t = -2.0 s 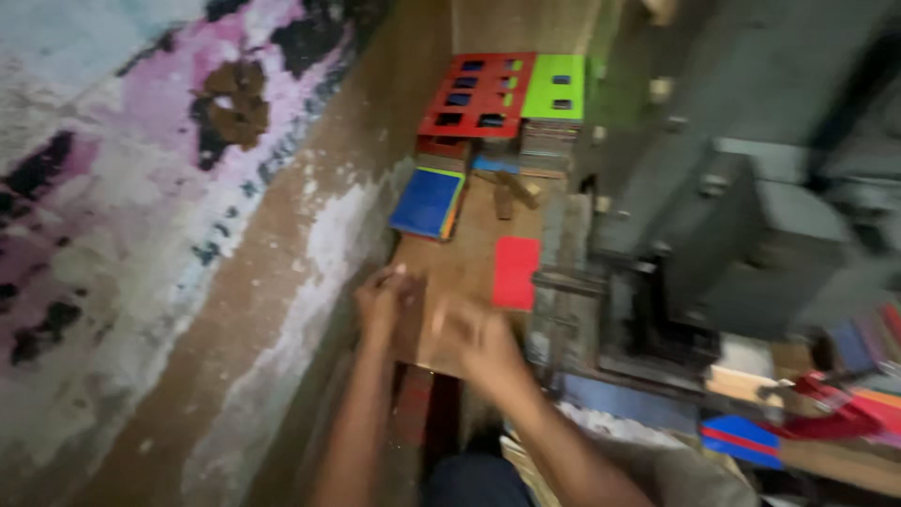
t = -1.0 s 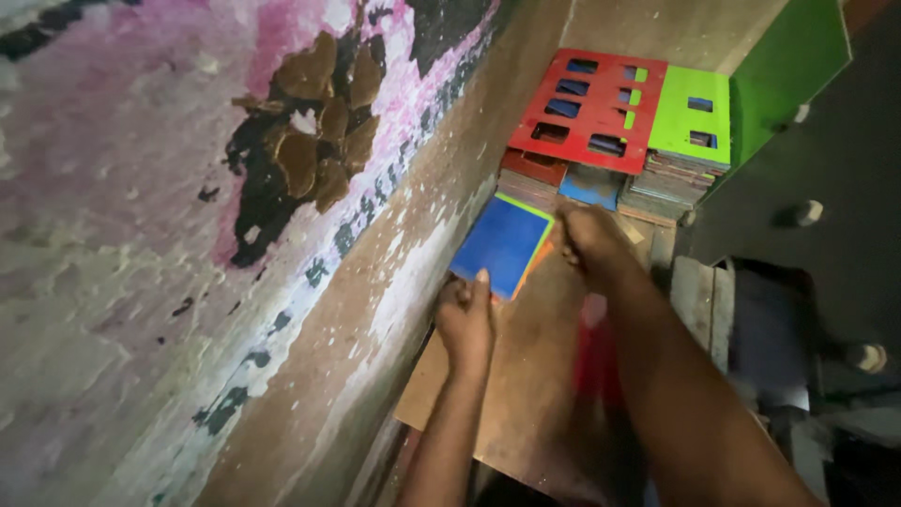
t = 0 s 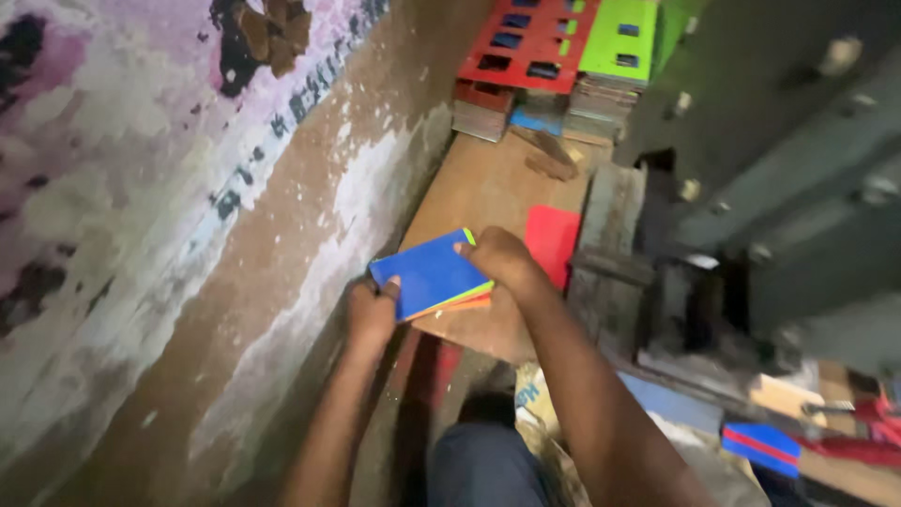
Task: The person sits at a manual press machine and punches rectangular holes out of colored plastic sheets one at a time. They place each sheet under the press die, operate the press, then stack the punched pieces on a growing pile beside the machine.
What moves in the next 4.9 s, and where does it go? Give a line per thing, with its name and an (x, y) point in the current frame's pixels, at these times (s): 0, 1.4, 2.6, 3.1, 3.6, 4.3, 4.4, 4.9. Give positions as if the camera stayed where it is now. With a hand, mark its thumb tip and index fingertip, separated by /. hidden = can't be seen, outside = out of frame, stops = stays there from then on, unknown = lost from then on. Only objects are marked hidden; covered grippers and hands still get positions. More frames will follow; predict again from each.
small stack of colored plastic sheets: (432, 279) (447, 292) stops
blue plastic sheet: (429, 275) (477, 354) (590, 300) (587, 301) (587, 301) (586, 301) (586, 301) (594, 303)
left hand: (401, 269)/(399, 272) (418, 324)/(419, 308) (536, 285)/(543, 296) (527, 314)/(519, 285) (524, 316)/(518, 293) (522, 315)/(515, 291) (524, 313)/(517, 290) (531, 315)/(521, 290)
right hand: (446, 241)/(470, 244) (490, 409)/(526, 332) (604, 407)/(631, 354) (598, 412)/(634, 358) (596, 410)/(630, 355) (586, 414)/(624, 356) (587, 411)/(625, 355) (596, 406)/(637, 354)

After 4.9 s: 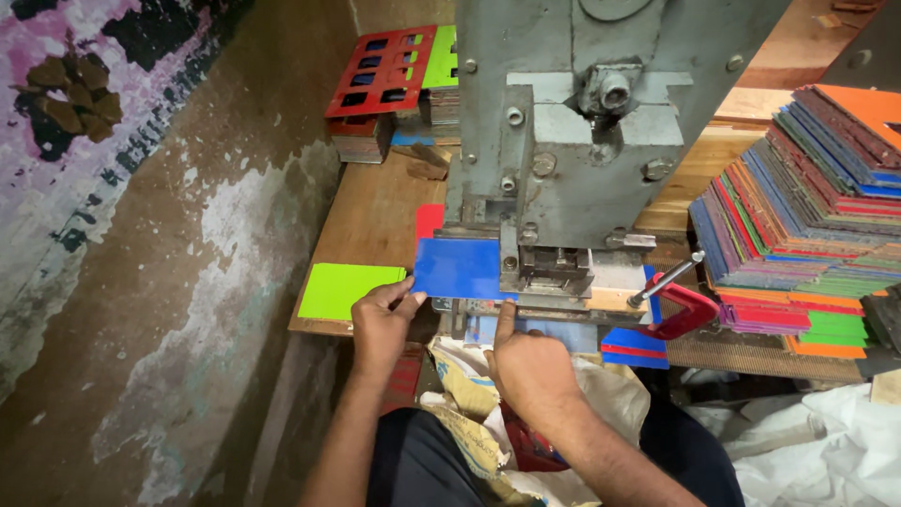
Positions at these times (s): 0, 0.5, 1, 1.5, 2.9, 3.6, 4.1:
blue plastic sheet: (462, 268) (491, 275) (490, 275) (489, 275) (489, 275) (487, 275) (453, 333)
left hand: (420, 294)/(409, 277) (476, 297)/(464, 280) (487, 297)/(472, 280) (484, 297)/(468, 278) (461, 301)/(450, 287) (474, 278)/(473, 287) (398, 340)/(394, 346)
right hand: (492, 357)/(514, 302) (537, 354)/(573, 301) (543, 361)/(577, 307) (541, 363)/(576, 306) (561, 424)/(568, 372) (556, 360)/(593, 301) (534, 403)/(563, 328)

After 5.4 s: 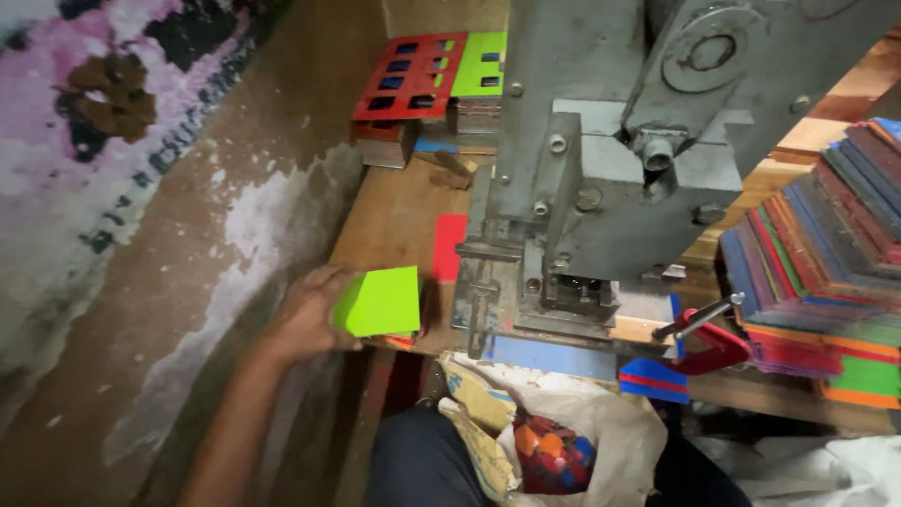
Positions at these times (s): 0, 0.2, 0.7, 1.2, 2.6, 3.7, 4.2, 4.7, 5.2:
lime green plastic sheet: (379, 301) (438, 302) (480, 291) (474, 285) (475, 284) (477, 283) (484, 284) (511, 294) (510, 294)
left hand: (359, 345)/(365, 273) (413, 353)/(417, 278) (455, 327)/(470, 266) (453, 320)/(436, 284) (437, 309)/(426, 295) (437, 308)/(427, 294) (448, 311)/(437, 296) (502, 318)/(490, 305) (501, 319)/(489, 305)

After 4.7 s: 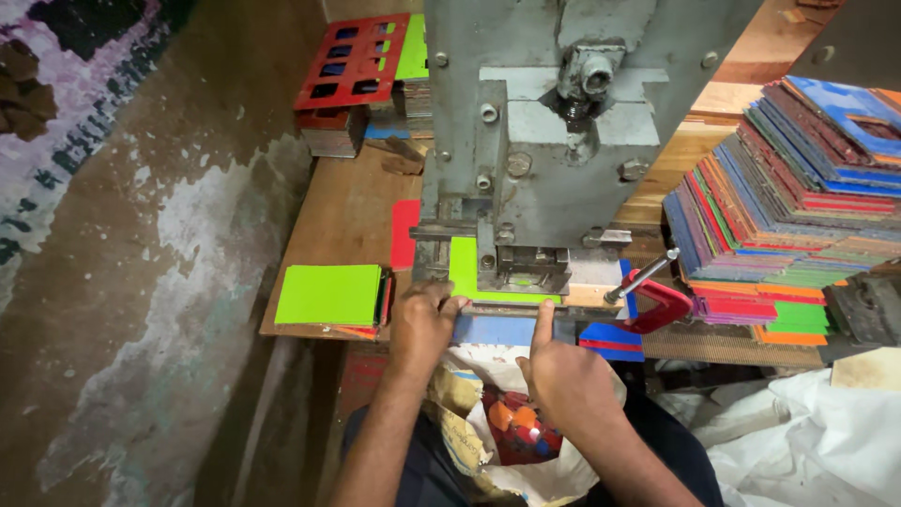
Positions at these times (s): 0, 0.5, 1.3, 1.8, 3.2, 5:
lime green plastic sheet: (469, 273) (469, 273) (466, 273) (466, 273) (464, 275) (835, 102)
lime green plastic sheet: (328, 294) (328, 294) (328, 294) (328, 294) (328, 294) (352, 278)
left hand: (462, 298)/(450, 287) (462, 299)/(449, 287) (462, 298)/(449, 284) (453, 289)/(442, 279) (450, 280)/(447, 295) (339, 326)/(336, 257)
right hand: (520, 363)/(552, 303) (517, 363)/(553, 303) (515, 361)/(552, 303) (523, 363)/(565, 302) (529, 362)/(575, 303) (749, 197)/(789, 175)

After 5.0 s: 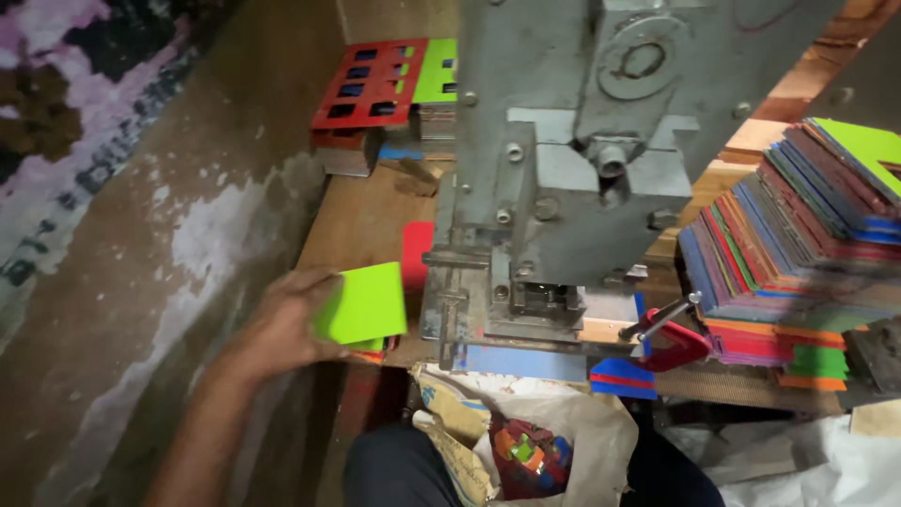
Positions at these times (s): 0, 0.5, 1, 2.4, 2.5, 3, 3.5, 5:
lime green plastic sheet: (360, 303) (448, 299) (455, 298) (444, 293) (443, 293) (444, 293) (444, 293) (479, 302)
left hand: (344, 351)/(345, 281) (422, 337)/(435, 281) (433, 339)/(442, 285) (416, 321)/(393, 305) (416, 321)/(394, 307) (416, 323)/(395, 310) (416, 324)/(396, 311) (469, 328)/(461, 314)
right hand: (775, 246)/(817, 225) (486, 385)/(493, 336) (490, 374)/(499, 329) (483, 383)/(506, 326) (482, 383)/(505, 326) (483, 386)/(506, 328) (483, 387)/(506, 329) (529, 387)/(569, 335)

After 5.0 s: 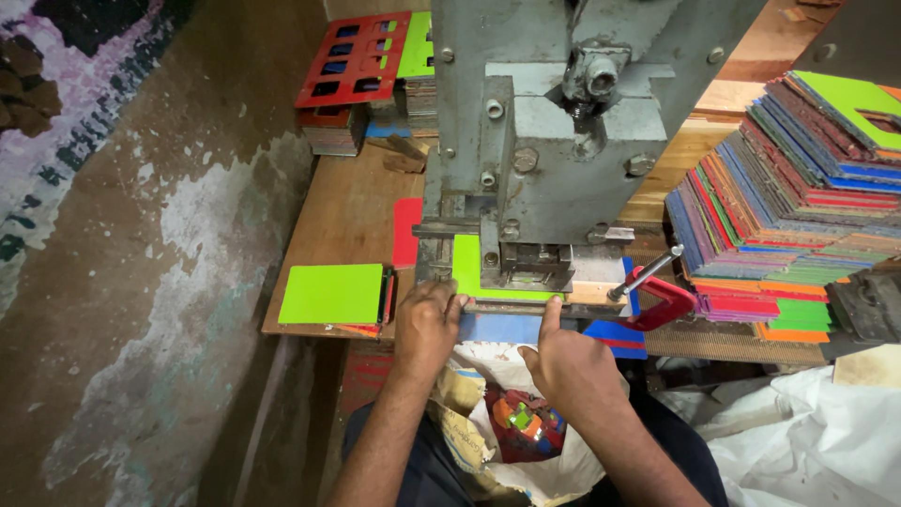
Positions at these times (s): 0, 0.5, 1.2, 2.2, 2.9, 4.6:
lime green plastic sheet: (472, 272) (472, 271) (468, 271) (462, 271) (460, 309) (811, 88)
left hand: (462, 297)/(454, 283) (462, 296)/(455, 282) (460, 288)/(446, 278) (458, 275)/(443, 280) (408, 319)/(406, 325) (324, 337)/(333, 261)
right hand: (523, 351)/(560, 300) (523, 351)/(561, 301) (534, 349)/(572, 297) (542, 350)/(579, 296) (542, 368)/(577, 304) unknown

